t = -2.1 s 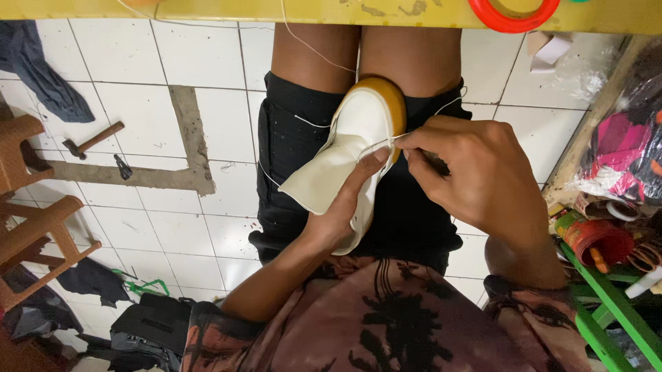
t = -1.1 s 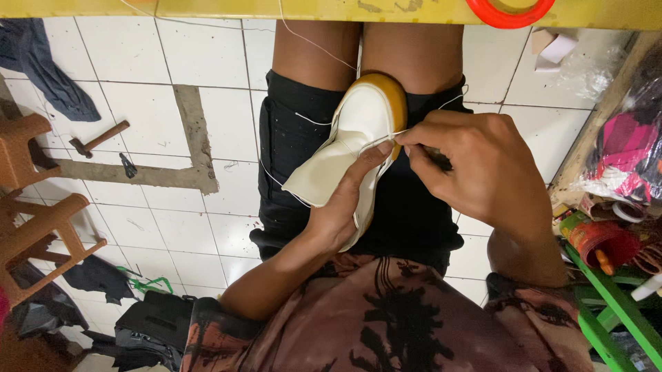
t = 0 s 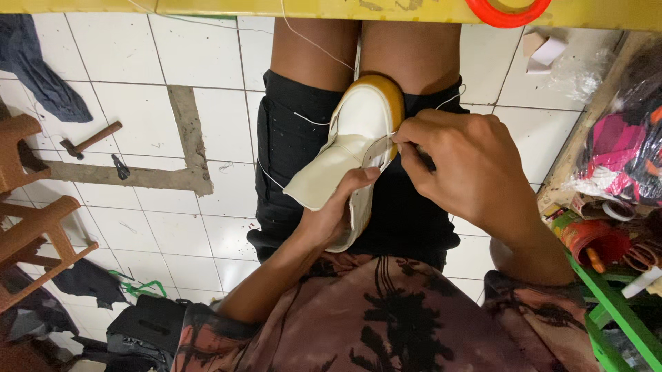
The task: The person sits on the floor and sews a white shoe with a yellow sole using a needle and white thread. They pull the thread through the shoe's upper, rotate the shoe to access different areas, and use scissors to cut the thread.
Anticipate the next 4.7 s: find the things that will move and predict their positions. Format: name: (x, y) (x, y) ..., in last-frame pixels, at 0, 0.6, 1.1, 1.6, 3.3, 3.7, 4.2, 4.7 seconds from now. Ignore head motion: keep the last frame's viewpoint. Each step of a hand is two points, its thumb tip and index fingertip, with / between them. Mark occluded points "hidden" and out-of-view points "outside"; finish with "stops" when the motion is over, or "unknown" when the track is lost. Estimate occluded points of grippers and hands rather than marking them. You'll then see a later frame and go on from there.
white sewing thread: (390, 135) (387, 137) (382, 141) (384, 145) (384, 152) stops
dark-handled sewing awl needle: (424, 158) (418, 157) (408, 155) (416, 157) hidden hidden hidden hidden
left hand: (374, 177)/(370, 180) (376, 184)/(380, 163) (377, 188)/(367, 183) (332, 207)/(339, 202) (361, 180)/(354, 154) (368, 174)/(355, 147) stops
right hand: (405, 149)/(407, 153) (402, 149)/(408, 154) (397, 149)/(404, 148) (397, 155)/(400, 160) (401, 164)/(412, 166) (405, 155)/(404, 175) (406, 154)/(412, 183) (403, 155)/(412, 185)

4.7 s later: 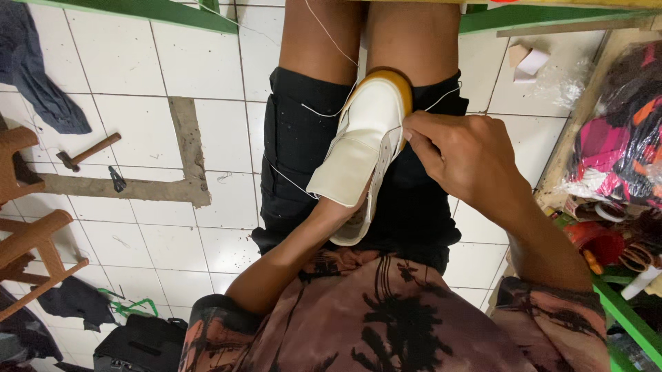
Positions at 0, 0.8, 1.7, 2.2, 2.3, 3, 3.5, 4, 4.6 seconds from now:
white sewing thread: (397, 128) (447, 118) (496, 90) (466, 120) (462, 138) (445, 132) (444, 129) (443, 129) (451, 152)
left hand: (371, 167)/(362, 144) (361, 168)/(357, 146) (370, 166)/(366, 150) (370, 155)/(367, 141) (374, 156)/(367, 140) (362, 186)/(359, 168) (378, 178)/(361, 155) (378, 174)/(370, 151) (372, 194)/(380, 166)
right hand: (414, 126)/(423, 155) (483, 137)/(477, 132) (472, 140)/(470, 152) (450, 185)/(435, 146) (456, 200)/(429, 176) (442, 166)/(432, 174) (444, 168)/(420, 164) (445, 161)/(436, 166) (434, 146)/(427, 130)

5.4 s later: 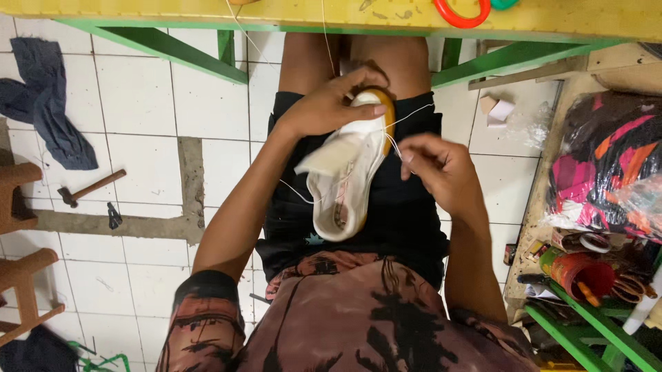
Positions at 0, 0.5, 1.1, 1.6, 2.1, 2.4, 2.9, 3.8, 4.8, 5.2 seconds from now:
white shoe with yellow sole: (349, 163) (309, 176) (329, 166) (330, 160) (331, 148) (335, 140) (327, 149) (326, 160) (377, 132) (375, 131)
white sewing thread: (394, 145) (301, 156) (301, 156) (301, 156) (301, 156) (301, 156) (301, 156) (301, 156) (421, 130) (446, 128)
left hand: (386, 111)/(392, 95) (288, 98)/(305, 105) (278, 97)/(301, 100) (279, 95)/(294, 88) (247, 156)/(264, 154) (285, 193)/(287, 170) (304, 164)/(325, 152) (309, 180)/(336, 170) (408, 154)/(389, 131) (401, 150)/(383, 128)
right hand: (405, 157)/(400, 158) (358, 192)/(339, 162) (338, 208)/(315, 183) (361, 191)/(341, 178) (366, 161)/(338, 160) (365, 164)/(363, 132) (340, 200)/(361, 143) (346, 209)/(357, 159) (423, 157)/(409, 152) (484, 154)/(471, 164)

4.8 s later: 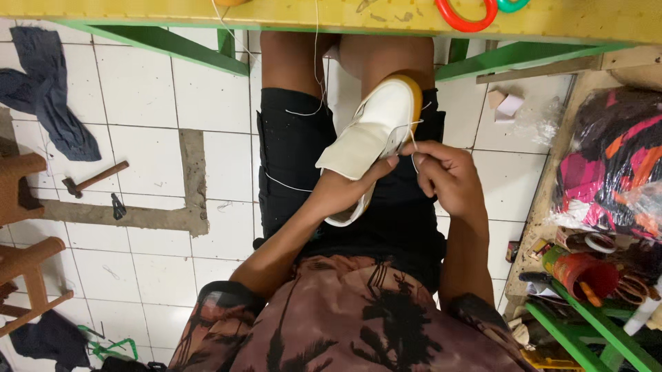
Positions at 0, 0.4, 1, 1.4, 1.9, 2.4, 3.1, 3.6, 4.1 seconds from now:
white sewing thread: (414, 147) (442, 142) (438, 137) (424, 141) (418, 132) (432, 125) (421, 131) (416, 123) (422, 135)
dark-handled sewing awl needle: hidden (454, 183) (480, 189) (449, 173) (412, 153) (471, 163) hidden hidden hidden
left hand: (403, 165)/(386, 137) (396, 160)/(380, 134) (386, 181)/(380, 142) (354, 166)/(371, 169) (367, 164)/(366, 134) (364, 169)/(364, 139) (359, 164)/(361, 138) (361, 168)/(364, 142) (363, 174)/(366, 150)
right hand: (421, 165)/(407, 159) (484, 163)/(470, 174) (511, 172)/(507, 179) (464, 173)/(456, 163) (406, 143)/(406, 145) (468, 142)/(462, 144) (488, 151)/(486, 124) (427, 120)/(421, 127) (435, 137)/(430, 136)

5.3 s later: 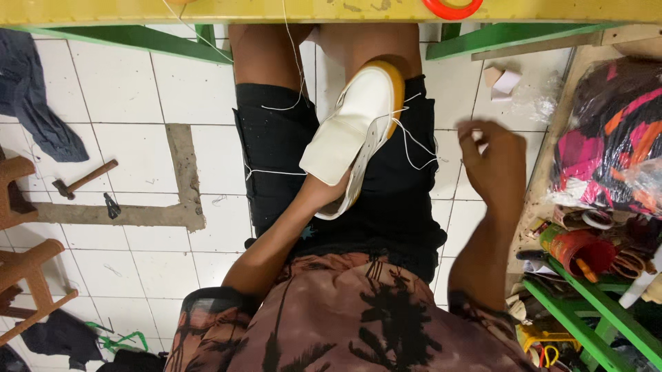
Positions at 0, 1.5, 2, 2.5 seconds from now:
white shoe with yellow sole: (356, 132) (369, 131) (373, 130) (364, 127)
white sewing thread: (416, 147) (454, 111) (435, 111) (423, 111)
left hand: (349, 157)/(350, 133) (339, 144)/(357, 129) (350, 149)/(362, 129) (360, 164)/(358, 136)
right hand: (459, 142)/(458, 138) (641, 109)/(650, 129) unknown

